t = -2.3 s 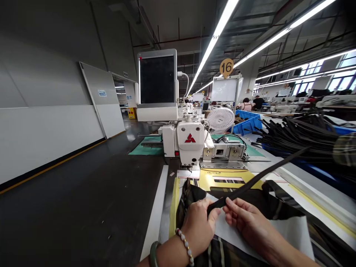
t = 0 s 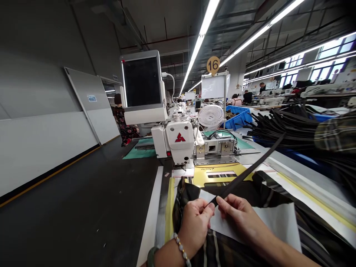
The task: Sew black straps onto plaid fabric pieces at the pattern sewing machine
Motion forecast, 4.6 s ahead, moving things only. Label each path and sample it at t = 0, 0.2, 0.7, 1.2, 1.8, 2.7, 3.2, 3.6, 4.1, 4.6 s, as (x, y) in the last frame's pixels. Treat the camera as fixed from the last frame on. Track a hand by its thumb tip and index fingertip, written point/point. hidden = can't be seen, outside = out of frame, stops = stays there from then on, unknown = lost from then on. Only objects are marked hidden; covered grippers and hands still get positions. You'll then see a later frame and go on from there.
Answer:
black strap: (249, 171) (248, 170) (247, 167) (243, 153) (222, 155) (223, 154) (225, 153) (224, 154) (223, 153) (225, 151)
plaid fabric piece with white lining: (250, 222) (250, 222) (250, 222) (240, 222) (221, 211) (220, 205) (221, 206) (214, 202) (214, 202) (213, 200)
left hand: (214, 204)/(214, 218) (214, 204)/(213, 217) (217, 209)/(212, 220) (206, 197)/(203, 186) (182, 201)/(192, 199) (184, 205)/(194, 199) (186, 204)/(197, 190) (189, 206)/(196, 196) (189, 204)/(196, 194) (189, 205)/(195, 193)
right hand: (216, 199)/(225, 214) (219, 196)/(225, 212) (219, 197)/(229, 211) (213, 168)/(224, 177) (186, 177)/(193, 178) (189, 181)/(195, 184) (189, 182)/(194, 184) (190, 182)/(195, 185) (188, 181)/(193, 181) (188, 179)/(189, 178)

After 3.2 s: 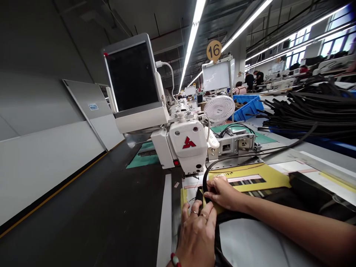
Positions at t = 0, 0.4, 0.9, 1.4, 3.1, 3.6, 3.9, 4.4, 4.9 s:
black strap: (248, 155) (247, 156) (246, 155) (247, 152) (245, 151) (246, 149) (247, 150) (243, 148) (243, 148)
plaid fabric piece with white lining: (261, 237) (252, 232) (251, 231) (250, 226) (237, 210) (236, 208) (236, 207) (235, 206) (234, 206)
left hand: (207, 230)/(219, 207) (212, 233)/(219, 218) (211, 229)/(219, 214) (212, 231)/(217, 211) (202, 210)/(206, 196) (203, 210)/(206, 196) (202, 210)/(205, 198) (202, 210)/(206, 196) (204, 209)/(207, 195)
right hand: (205, 194)/(212, 197) (206, 194)/(213, 197) (203, 193)/(210, 193) (203, 189)/(204, 188) (200, 179)/(201, 179) (201, 182)/(199, 181) (220, 167)/(221, 171) (203, 166)/(206, 166) (197, 172)/(196, 171)

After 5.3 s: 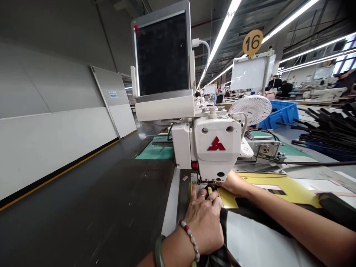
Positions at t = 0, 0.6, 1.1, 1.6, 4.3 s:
black strap: (292, 165) (292, 163) (287, 161) (288, 160) (285, 163)
plaid fabric piece with white lining: (264, 237) (264, 235) (260, 232) (262, 236) (265, 235)
left hand: (220, 224)/(225, 203) (219, 224)/(226, 207) (215, 222)/(227, 212) (215, 226)/(226, 214) (221, 222)/(224, 207)

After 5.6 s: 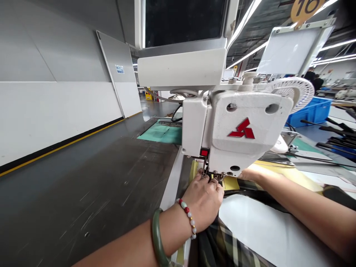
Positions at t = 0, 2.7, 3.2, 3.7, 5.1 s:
plaid fabric piece with white lining: (264, 226) (261, 218) (265, 220) (293, 247) (182, 239)
left hand: (215, 193)/(219, 189) (216, 194)/(220, 187) (215, 193)/(219, 187) (213, 195)/(219, 192) (195, 201)/(191, 197)

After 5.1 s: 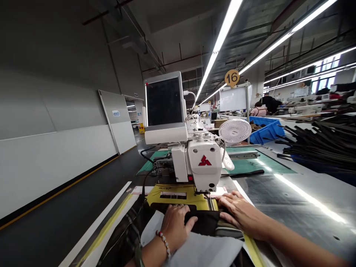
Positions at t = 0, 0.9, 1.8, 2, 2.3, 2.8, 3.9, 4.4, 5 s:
black strap: (167, 158) (223, 176) (237, 169) (230, 173) (221, 179) (230, 172) (167, 168) stops
plaid fabric piece with white lining: (186, 241) (185, 229) (185, 229) (182, 230) (180, 229) (180, 228) (177, 232) (178, 231) (178, 235)
left hand: (194, 218)/(191, 216) (155, 175)/(155, 176) (180, 192)/(176, 185) (207, 224)/(204, 210) (205, 220)/(206, 210) (207, 224)/(208, 214) (208, 226)/(208, 214) stops
right hand: (221, 214)/(217, 207) (231, 179)/(228, 177) (240, 177)/(244, 183) unknown

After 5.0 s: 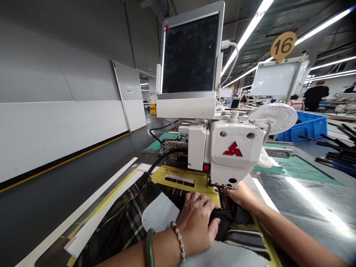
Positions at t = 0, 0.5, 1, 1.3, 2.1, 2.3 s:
black strap: (177, 151) (177, 150) (177, 150) (177, 149) (248, 174) (247, 173)
left hand: (218, 224)/(219, 212) (218, 223)/(221, 211) (220, 226)/(228, 215) (220, 231)/(233, 222) (229, 229)/(235, 220) (236, 206)/(243, 221)
right hand: (225, 189)/(219, 181) (225, 190)/(222, 181) (228, 193)/(228, 187) (228, 193)/(229, 186) (238, 162)/(244, 173) (241, 158)/(246, 172)

